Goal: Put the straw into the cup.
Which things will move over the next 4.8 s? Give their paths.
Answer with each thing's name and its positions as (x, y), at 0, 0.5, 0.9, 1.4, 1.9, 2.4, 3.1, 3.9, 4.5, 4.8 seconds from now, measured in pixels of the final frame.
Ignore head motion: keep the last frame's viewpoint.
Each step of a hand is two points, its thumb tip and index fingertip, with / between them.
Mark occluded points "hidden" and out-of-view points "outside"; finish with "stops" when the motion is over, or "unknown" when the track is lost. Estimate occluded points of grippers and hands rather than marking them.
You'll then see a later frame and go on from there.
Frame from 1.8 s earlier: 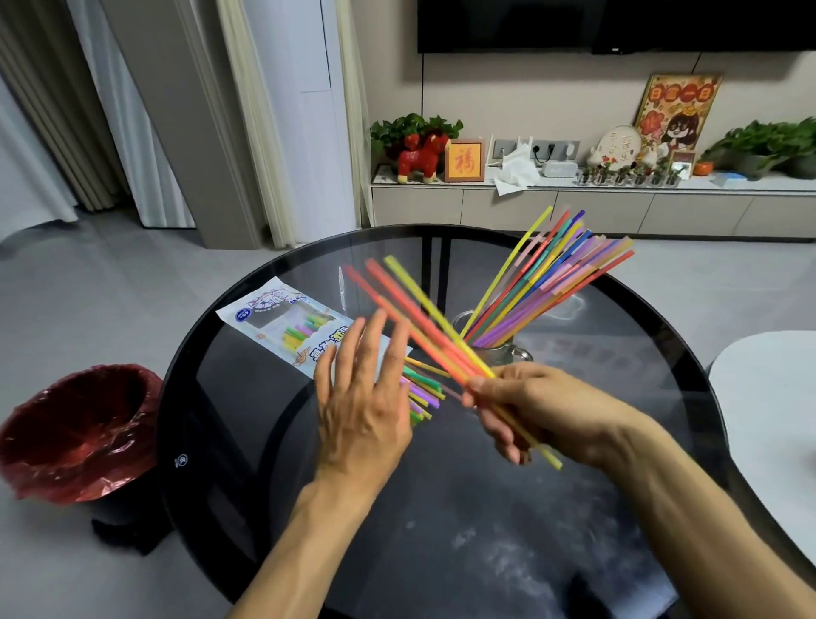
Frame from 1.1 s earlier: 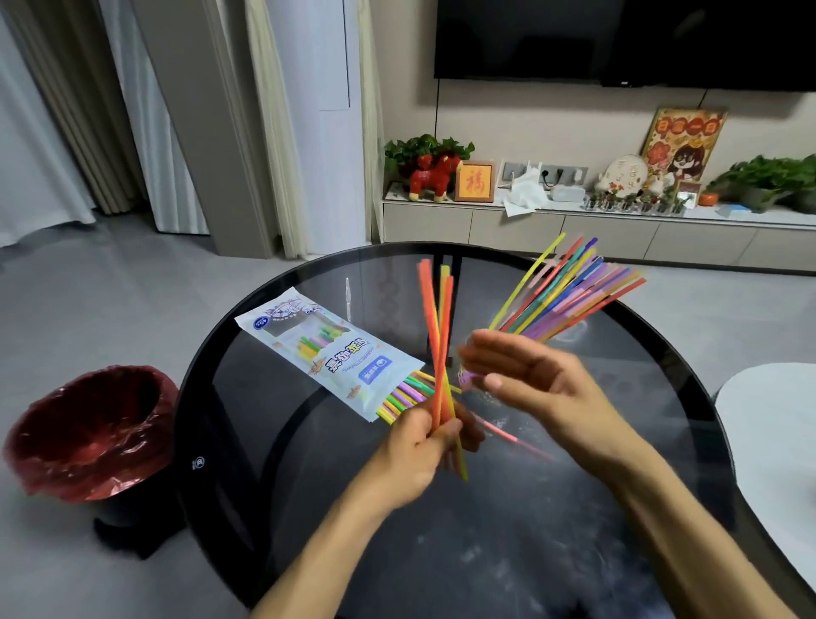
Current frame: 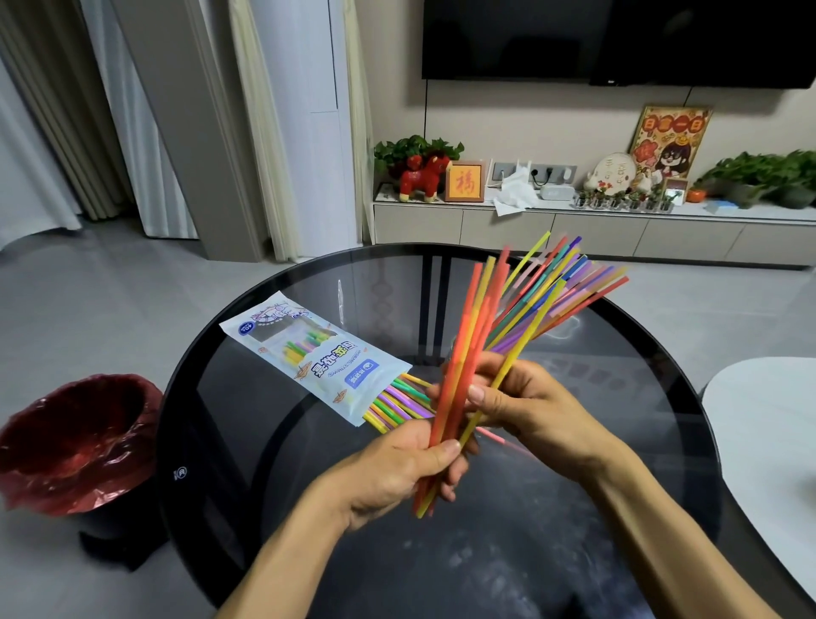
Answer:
bunch of red and yellow straws: (467, 380) (475, 385) (602, 284) (521, 314) (525, 319) hidden hidden hidden hidden hidden
large bundle of multicolored straws: (548, 300) (548, 300) (548, 300) (548, 300) (548, 300) (509, 291) (506, 291) (529, 291) (528, 301) (520, 309)
single yellow straw: (523, 264) (523, 264) (523, 264) (523, 264) (523, 264) (523, 264) (448, 301) hidden hidden hidden
left hand: (464, 443)/(473, 456) (464, 449)/(473, 461) (394, 383)/(404, 375) (403, 390)/(414, 384) (406, 418)/(399, 384) (410, 411)/(416, 386) (452, 314)/(438, 304) (494, 335)/(471, 301) (496, 376)/(453, 322) (416, 395)/(404, 360)
right hand: (467, 386)/(442, 377) (465, 388)/(448, 387) (582, 275)/(571, 284) (510, 301)/(515, 331) (541, 337)/(549, 358) (462, 317)/(470, 307) (470, 313)/(477, 300) (484, 306)/(500, 294) (488, 319)/(501, 309) (490, 388)/(514, 370)

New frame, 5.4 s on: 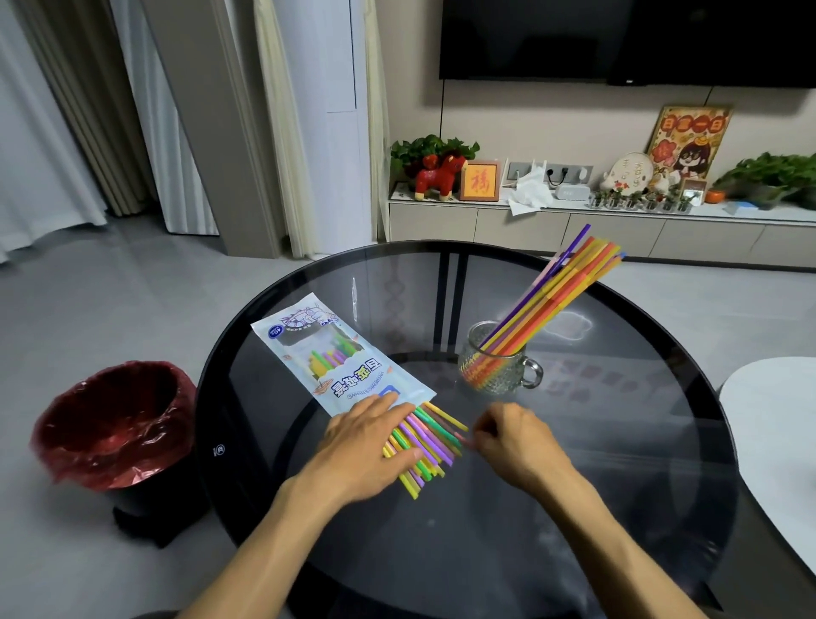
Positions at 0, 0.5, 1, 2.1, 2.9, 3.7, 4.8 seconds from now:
light blue straw wrapper: (339, 361) (348, 356) (360, 357) (318, 355) stops
bunch of pink, green and orange straws: hidden (442, 418) (443, 419) (466, 347) (480, 357) (523, 343) (542, 306)
left hand: (423, 445)/(413, 396) (432, 437)/(423, 388) (437, 443)/(432, 389) (447, 400)/(482, 350) (482, 408)/(501, 410) (477, 422)/(483, 401) (420, 410)/(416, 382)
right hand: (481, 422)/(483, 426) (448, 429)/(466, 428) (461, 431)/(463, 418) (494, 401)/(497, 427) (493, 368)/(482, 341) (494, 369)/(486, 367) (511, 374)/(537, 400)

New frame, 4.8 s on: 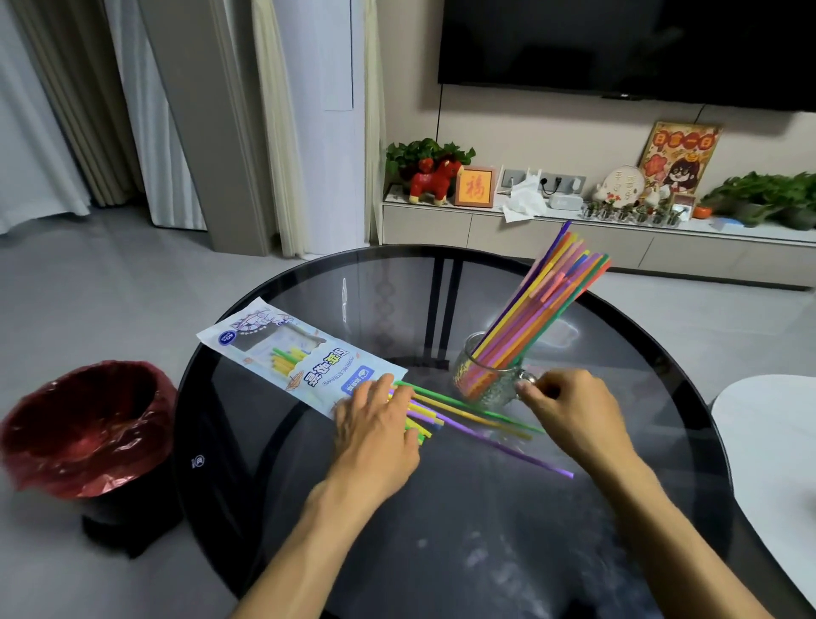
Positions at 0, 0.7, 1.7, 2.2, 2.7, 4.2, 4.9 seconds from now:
light blue straw wrapper: (303, 361) (329, 370) (325, 364) (330, 359) stops
bunch of purple, green, yellow and blue straws: hidden (492, 451) (531, 425) (562, 371) (481, 420) (441, 290) (490, 359)
left hand: (414, 423)/(410, 394) (424, 450)/(423, 409) (422, 438)/(417, 398) (419, 430)/(414, 393) (449, 435)/(465, 382) (458, 353)/(474, 353) (482, 409)/(494, 390)
right hand: (509, 388)/(535, 416) (450, 429)/(456, 415) (531, 432)/(536, 441) (579, 397)/(575, 411) (495, 422)/(487, 414) (464, 366)/(465, 310) (467, 359)/(457, 359)

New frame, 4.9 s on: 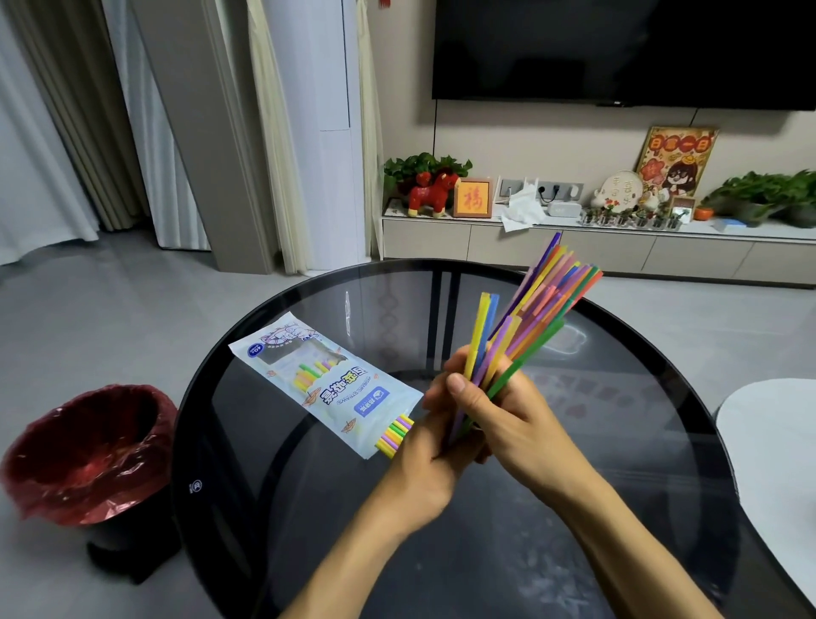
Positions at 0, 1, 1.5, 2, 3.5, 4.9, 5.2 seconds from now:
bunch of purple, green, yellow and blue straws: (479, 376) (467, 411) (471, 409) (609, 280) (533, 334) (540, 333) hidden
bunch of green, yellow and purple straws: hidden hidden hidden hidden hidden (436, 429) (511, 385)
left hand: (475, 426)/(487, 406) (476, 501)/(497, 491) (479, 490)/(494, 465) (410, 411)/(425, 403) (414, 410)/(423, 404) (394, 456)/(389, 407) (379, 441)/(367, 401)
right hand: (454, 378)/(444, 378) (454, 429)/(437, 415) (456, 413)/(445, 412) (585, 273)/(577, 270) (530, 322)/(532, 353) (470, 452)/(472, 449) (558, 420)/(566, 443)

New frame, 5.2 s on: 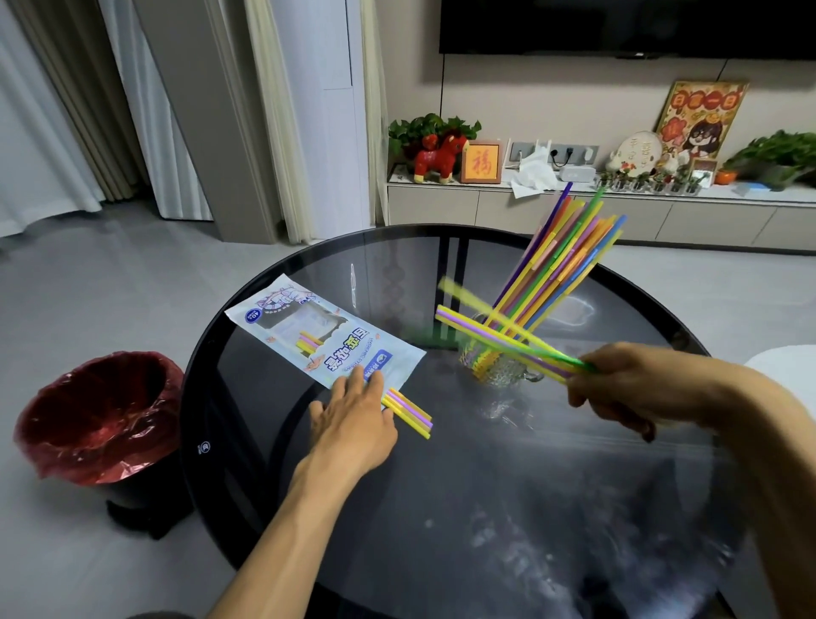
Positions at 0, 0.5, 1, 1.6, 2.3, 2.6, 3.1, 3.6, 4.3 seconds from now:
light blue straw wrapper: (325, 340) (326, 333) (326, 333) (326, 333) (326, 333) (348, 350) (341, 351) (322, 330) (322, 330)
bunch of green, yellow and purple straws: (523, 347) (471, 383) (471, 354) (631, 241) (551, 288) (556, 287) hidden hidden hidden
bunch of yellow and purple straws: (389, 400) (389, 400) (389, 400) (389, 400) (389, 400) (389, 400) (429, 403) (527, 386) (487, 308)
left hand: (386, 404)/(374, 365) (426, 384)/(450, 344) (461, 416)/(478, 420) (427, 371)/(427, 348) (409, 400)/(392, 358) (415, 418)/(404, 393) (410, 428)/(397, 401) (401, 407)/(366, 369) (445, 357)/(464, 354)
right hand: (572, 383)/(579, 406) (482, 354)/(477, 413) (457, 367)/(439, 356) (599, 238)/(596, 234) (529, 298)/(559, 345) (431, 397)/(450, 393) (443, 434)/(454, 424) (531, 407)/(556, 433) (529, 316)/(504, 340)

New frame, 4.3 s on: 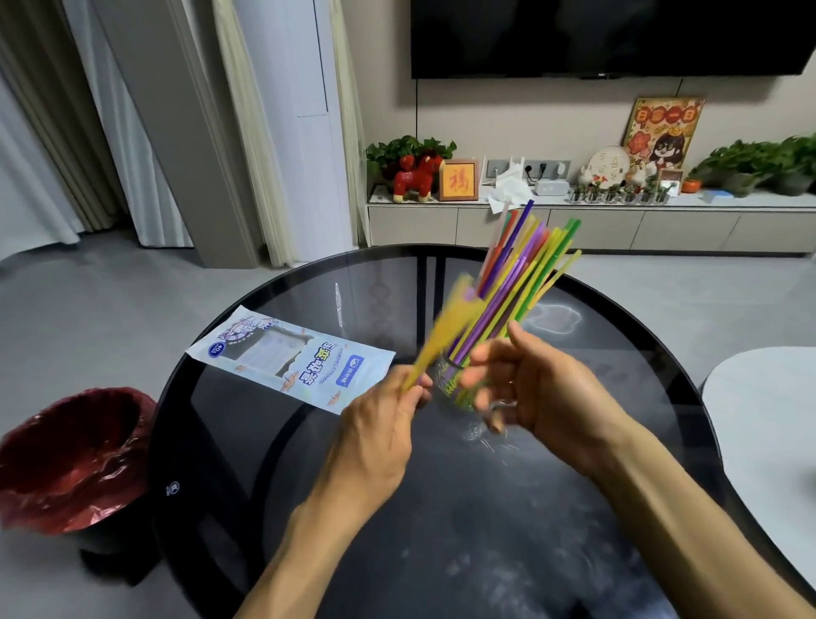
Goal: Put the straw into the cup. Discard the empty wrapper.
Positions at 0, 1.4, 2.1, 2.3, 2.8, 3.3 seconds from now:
light blue straw wrapper: (293, 360) (293, 360) (293, 360) (293, 360) (294, 383) (76, 341)
bunch of yellow and purple straws: (436, 338) (542, 274) (511, 306) (515, 306) (515, 306) hidden
left hand: (411, 384)/(430, 379) (414, 414)/(426, 402) (407, 409)/(417, 398) (380, 406)/(378, 380) (346, 462)/(353, 454) (13, 356)/(27, 369)
right hand: (489, 340)/(466, 364) (510, 292)/(509, 279) (485, 310)/(493, 325) (488, 322)/(532, 370) (410, 456)/(393, 412) (255, 481)/(256, 443)

